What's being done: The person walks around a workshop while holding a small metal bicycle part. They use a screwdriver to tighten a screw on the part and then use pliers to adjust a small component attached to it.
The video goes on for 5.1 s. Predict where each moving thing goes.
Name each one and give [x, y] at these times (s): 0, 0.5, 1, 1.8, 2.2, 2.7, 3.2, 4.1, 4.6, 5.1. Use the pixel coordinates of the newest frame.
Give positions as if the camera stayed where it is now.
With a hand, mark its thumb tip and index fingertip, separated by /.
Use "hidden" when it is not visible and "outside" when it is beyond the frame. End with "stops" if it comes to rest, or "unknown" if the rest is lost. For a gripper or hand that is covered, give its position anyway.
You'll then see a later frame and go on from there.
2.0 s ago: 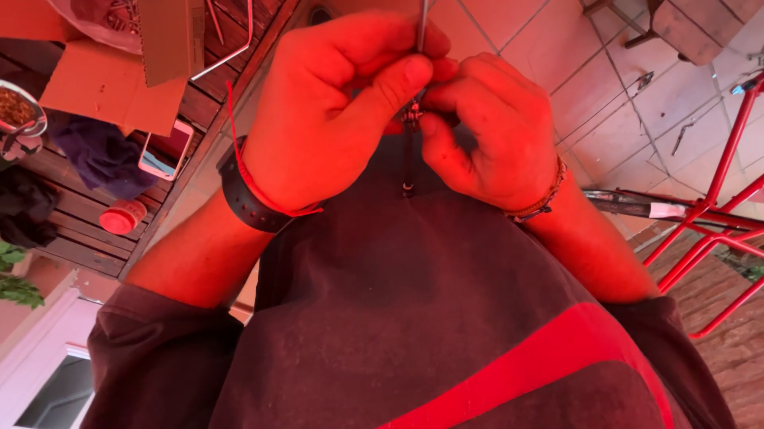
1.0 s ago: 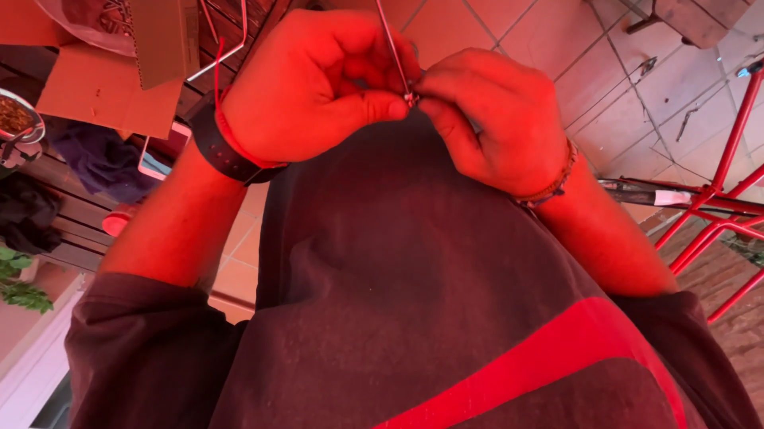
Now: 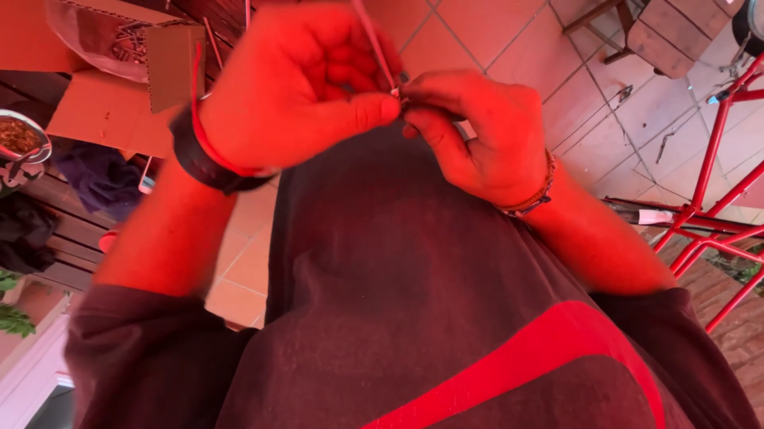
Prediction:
long thin metal rod with forked end: [377, 50] [420, 58] [482, 72] [524, 100] [532, 91] [526, 85] [527, 72] [584, 38] [521, 13] outside
short metal link with eyelet ends: [405, 119] [431, 140] [465, 162] [488, 172] [490, 171] [489, 170] [490, 168] [476, 171] [466, 146] [406, 134]
left hand: [399, 107]/[396, 75] [421, 113]/[426, 89] [477, 98]/[488, 80] [511, 126]/[529, 110] [528, 108]/[533, 108] [521, 110]/[524, 110] [530, 106]/[525, 99] [531, 100]/[531, 106] [497, 69]/[489, 74] [442, 28]/[441, 41]
right hand: [415, 106]/[410, 93] [435, 106]/[436, 106] [485, 113]/[490, 106] [518, 144]/[515, 140] [518, 139]/[517, 137] [503, 158]/[509, 129] [520, 124]/[513, 130] [522, 101]/[508, 137] [496, 103]/[489, 103] [484, 61]/[479, 60]

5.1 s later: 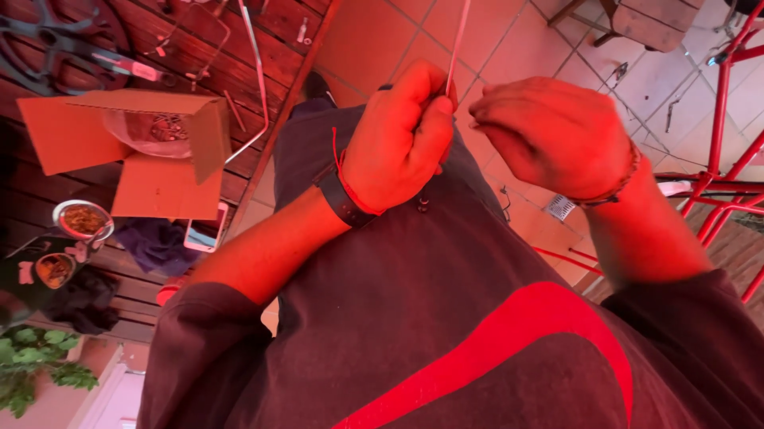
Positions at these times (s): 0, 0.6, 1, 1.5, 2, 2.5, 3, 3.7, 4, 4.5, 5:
long thin metal rod with forked end: [457, 45] outside outside outside outside [177, 8] [171, 14] [176, 9] [189, 2] outside outside
short metal link with eyelet ends: [427, 188] [362, 76] [338, 33] [324, 6] [231, 19] [226, 45] [218, 49] [215, 43] [220, 41] [227, 38] outside
left hand: [445, 103]/[445, 112] outside outside outside outside outside outside outside outside outside outside
right hand: [482, 116]/[478, 116] outside/[422, 23] outside outside outside outside outside outside/[399, 5] outside outside [390, 39]/outside

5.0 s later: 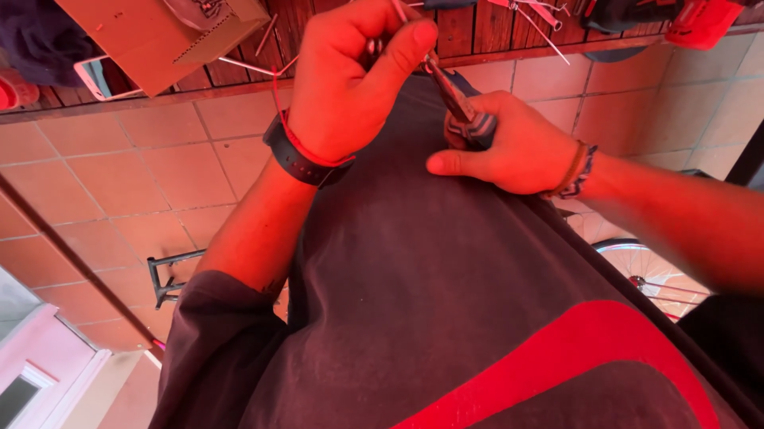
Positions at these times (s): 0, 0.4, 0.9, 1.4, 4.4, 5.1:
long thin metal rod with forked end: [406, 18] outside outside [423, 7] [514, 39] [488, 50]
short metal link with eyelet ends: [375, 50] [417, 58] hidden hidden [465, 4] outside
needle-nose pliers: [463, 113] [501, 53] [433, 0] [420, 51] [548, 95] [530, 99]
left hand: [430, 28]/[419, 59] [466, 57]/[462, 55] [474, 23]/[457, 36] [430, 68]/[440, 81] outside/[509, 27] outside/[475, 32]
right hand: [429, 166]/[483, 146] [435, 97]/[465, 108] [394, 14]/[426, 39] [406, 68]/[415, 88] [517, 179]/[483, 176] [515, 175]/[485, 138]

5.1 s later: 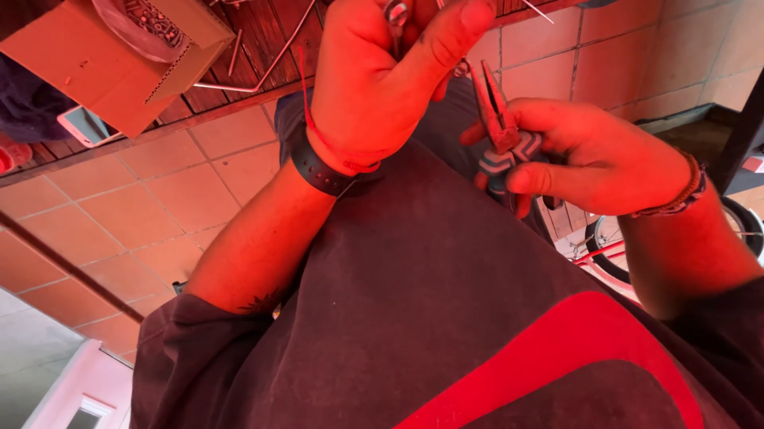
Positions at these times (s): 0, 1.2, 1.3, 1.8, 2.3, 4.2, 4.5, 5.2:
long thin metal rod with forked end: [460, 64] outside outside outside outside [515, 36] [505, 73] [420, 26]
short metal link with eyelet ends: [398, 21] [344, 50] [357, 57] [393, 86] [415, 102] [414, 197] [429, 197] [394, 163]
needle-nose pliers: [504, 141] [439, 12] [449, 8] stops
left hand: [478, 8]/[442, 46] [394, 28]/[381, 62] [413, 44]/[393, 76] [449, 115]/[424, 80] [475, 139]/[453, 96] [412, 140]/[438, 165] [430, 141]/[452, 166] [390, 86]/[411, 118]
right hand: [512, 174]/[476, 138] [455, 24]/outside [432, 24]/outside outside [557, 10]/outside [567, 6]/[513, 20] [591, 11]/[530, 22] [537, 69]/[575, 113]

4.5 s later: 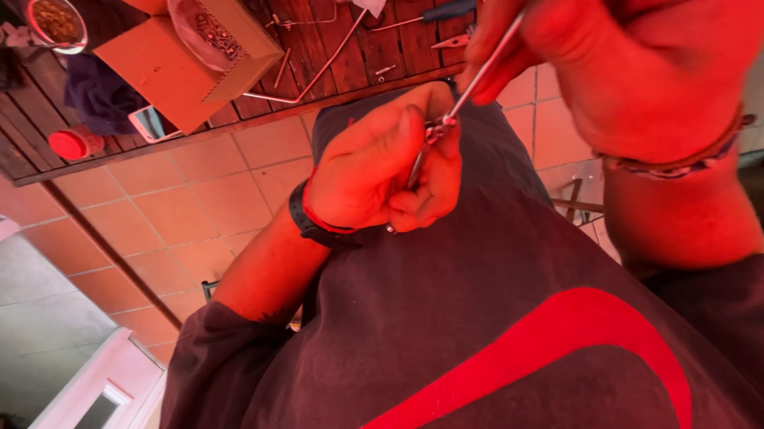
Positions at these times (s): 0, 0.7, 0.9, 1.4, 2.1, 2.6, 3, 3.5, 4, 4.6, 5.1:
long thin metal rod with forked end: [487, 66] [410, 21] [384, 5] [386, 4] [455, 8] [540, 15] [559, 23] [552, 34] [503, 52] [509, 139] [522, 64]
short metal link with eyelet ends: [414, 174] [385, 141] [379, 129] [382, 128] [412, 112] [418, 136] [420, 148] [426, 155] [416, 159] [416, 168] [413, 161]
left hand: [413, 118]/[440, 151] [383, 71]/[403, 103] [367, 52]/[396, 85] [366, 62]/[400, 92] [397, 104]/[407, 122] [422, 146]/[444, 133] [415, 164]/[450, 130] [419, 168]/[428, 144] [425, 182]/[407, 163] [416, 183]/[409, 178] [413, 180]/[402, 178]
right hand: [551, 6]/[514, 25] [513, 61]/[547, 100] [544, 89]/[580, 163] [452, 158]/[464, 170] [437, 122]/[432, 109] [434, 136]/[425, 100] [439, 148]/[437, 118] [439, 157]/[432, 133] [434, 136]/[414, 141] [443, 193]/[416, 175] [440, 147]/[418, 162]

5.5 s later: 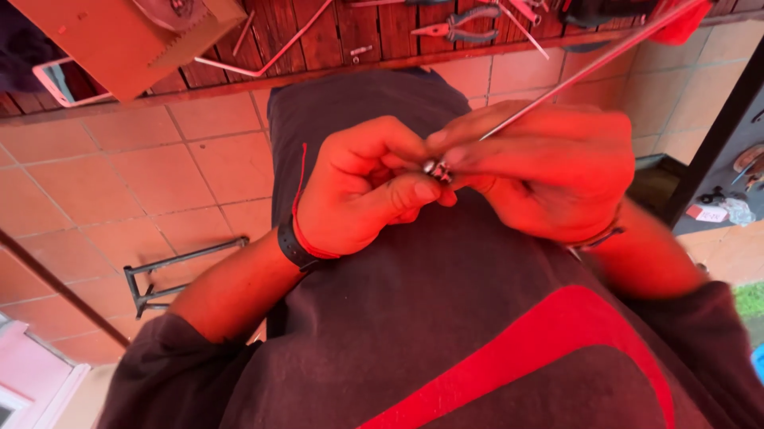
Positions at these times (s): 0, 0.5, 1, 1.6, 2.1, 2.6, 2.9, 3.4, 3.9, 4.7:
long thin metal rod with forked end: [567, 85] [506, 70] [343, 264] [404, 78] [384, 69] [369, 70] [353, 60] [316, 71] [230, 58] [227, 124]
short metal link with eyelet ends: [430, 168] [428, 158] [423, 150] [371, 169] [378, 163] [369, 159] [347, 163] [348, 164] [348, 162] [336, 197]
left hand: [433, 188]/[431, 171] [429, 175]/[438, 146] [427, 161]/[435, 138] [381, 180]/[373, 156] [392, 181]/[375, 145] [386, 177]/[372, 142] [366, 174]/[362, 96] [344, 108]/[337, 71] [324, 138]/[299, 101] [313, 178]/[290, 152]
right hand: [454, 163]/[459, 157] [448, 166]/[453, 156] [443, 161]/[446, 144] [391, 167]/[389, 159] [386, 164]/[389, 146] [378, 166]/[379, 146] [363, 138]/[365, 130] [347, 123]/[354, 122] [383, 87]/[396, 113] [434, 22]/outside

